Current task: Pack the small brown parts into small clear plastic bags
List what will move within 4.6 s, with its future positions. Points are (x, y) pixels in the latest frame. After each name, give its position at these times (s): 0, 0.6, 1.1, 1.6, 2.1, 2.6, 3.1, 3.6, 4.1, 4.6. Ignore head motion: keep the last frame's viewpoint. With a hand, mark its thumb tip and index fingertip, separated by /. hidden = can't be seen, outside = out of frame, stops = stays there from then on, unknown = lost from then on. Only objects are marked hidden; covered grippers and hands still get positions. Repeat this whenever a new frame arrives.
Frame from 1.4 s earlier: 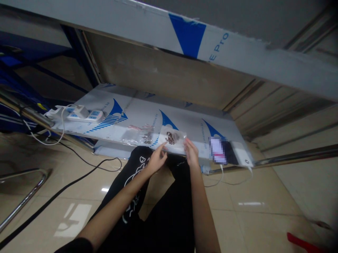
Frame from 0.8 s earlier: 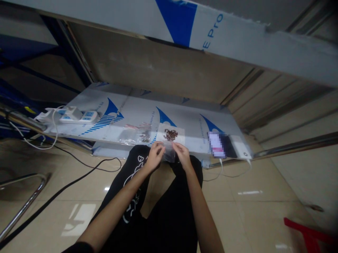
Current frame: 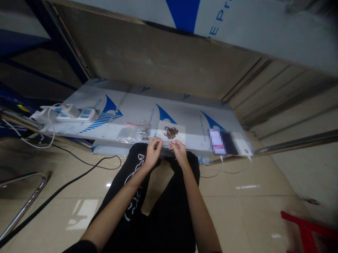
small clear plastic bag: (166, 150) (165, 152) (165, 151) (166, 152) (167, 153) (166, 151) (123, 131) hidden hidden hidden
small clear plastic bag: hidden hidden hidden hidden hidden hidden hidden hidden (153, 129) (163, 140)
left hand: (162, 142)/(163, 143) (163, 144)/(163, 144) (162, 142)/(162, 146) (160, 141)/(160, 147) (165, 145)/(164, 147) (165, 149)/(162, 145) (120, 128)/(119, 125) (148, 136)/(145, 132) (155, 136)/(156, 133) (157, 139)/(159, 137)
right hand: (170, 142)/(170, 145) (167, 145)/(167, 145) (170, 144)/(166, 145) (172, 143)/(167, 144) (168, 145)/(169, 148) (172, 141)/(169, 143) (175, 141)/(172, 138) (172, 142)/(171, 138) (172, 140)/(170, 137) (171, 141)/(168, 142)

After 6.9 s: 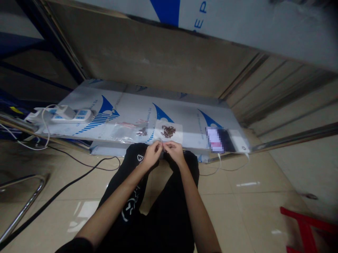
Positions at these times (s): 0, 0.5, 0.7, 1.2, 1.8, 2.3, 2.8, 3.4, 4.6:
small clear plastic bag: (163, 148) (165, 146) (164, 145) (164, 148) (163, 144) (168, 133) (168, 133) (166, 134) (165, 135)
left hand: (162, 145)/(162, 149) (161, 146)/(161, 150) (162, 148)/(161, 151) (160, 148)/(160, 152) (158, 142)/(158, 146) (157, 141)/(158, 145) (158, 142)/(159, 148) (155, 143)/(157, 149) (158, 146)/(159, 150)
right hand: (164, 145)/(163, 145) (169, 143)/(168, 143) (165, 147)/(166, 141) (170, 140)/(165, 137) (170, 139)/(166, 139) (179, 133)/(183, 132) (180, 130)/(183, 130) (180, 129)/(182, 129) (174, 133)/(176, 132)

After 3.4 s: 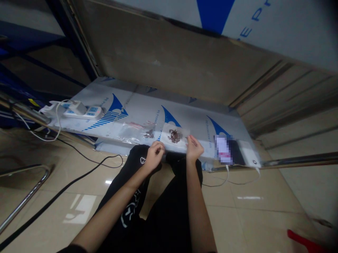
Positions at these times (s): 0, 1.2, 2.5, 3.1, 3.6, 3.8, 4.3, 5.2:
small clear plastic bag: (175, 139) (173, 140) (176, 141) (173, 148) (169, 156) stops
left hand: (163, 148)/(164, 154) (166, 151)/(167, 155) (166, 152)/(166, 156) (169, 152)/(170, 151) (167, 148)/(167, 151) (167, 149)/(167, 152) stops
right hand: (189, 136)/(190, 135) (182, 138)/(183, 138) unknown

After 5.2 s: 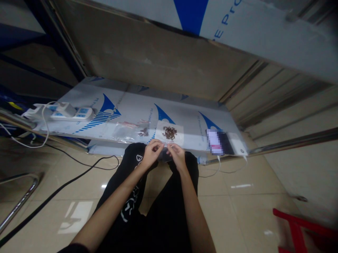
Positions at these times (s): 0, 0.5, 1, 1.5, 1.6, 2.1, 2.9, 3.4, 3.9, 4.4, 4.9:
left hand: (163, 145)/(164, 147) (163, 145)/(163, 147) (162, 144)/(162, 144) (163, 145)/(163, 146) (163, 145)/(163, 145) (159, 143)/(159, 146) (162, 145)/(162, 145) (163, 146)/(162, 147) (164, 147)/(164, 149) (164, 146)/(164, 151) (158, 147)/(157, 144)

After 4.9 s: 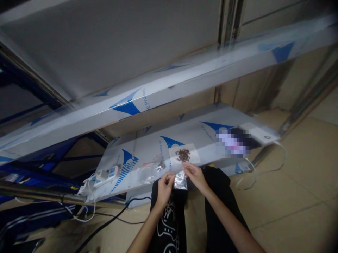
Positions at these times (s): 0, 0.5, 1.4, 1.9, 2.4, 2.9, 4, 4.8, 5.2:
small clear plastic bag: (180, 180) (144, 176) hidden hidden hidden hidden hidden hidden hidden
small clear plastic bag: hidden hidden (158, 161) (160, 161) (186, 172) (188, 171) (184, 180) stops
left hand: (173, 175)/(173, 173) (142, 172)/(138, 169) (163, 168)/(161, 163) (161, 165)/(162, 162) (179, 180)/(187, 174) (184, 175)/(185, 176) (181, 173)/(181, 181) (183, 174)/(185, 178) (183, 175)/(184, 180)
right hand: (183, 168)/(182, 165) (190, 167)/(188, 164) (192, 172)/(189, 172) (190, 173)/(188, 173) (192, 163)/(188, 164) (188, 166)/(187, 166) (183, 176)/(183, 177) (183, 174)/(182, 174) (185, 174)/(183, 174)

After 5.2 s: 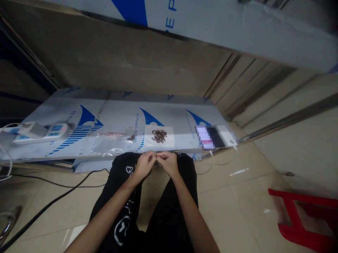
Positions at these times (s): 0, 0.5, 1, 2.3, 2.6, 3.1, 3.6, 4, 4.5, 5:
small clear plastic bag: (156, 160) (155, 157) (156, 155) (154, 144) (159, 140) stops
left hand: (155, 156)/(154, 161) (152, 156)/(151, 162) (157, 158)/(153, 161) (142, 144)/(144, 147) (142, 144)/(146, 149) stops
right hand: (158, 155)/(156, 155) (155, 156)/(156, 151) (158, 153)/(158, 149) (165, 146)/(166, 141) (173, 136)/(177, 131) (175, 134)/(180, 130) (171, 136)/(177, 131) (171, 136)/(177, 131) (173, 136)/(179, 132) (175, 135)/(178, 132)

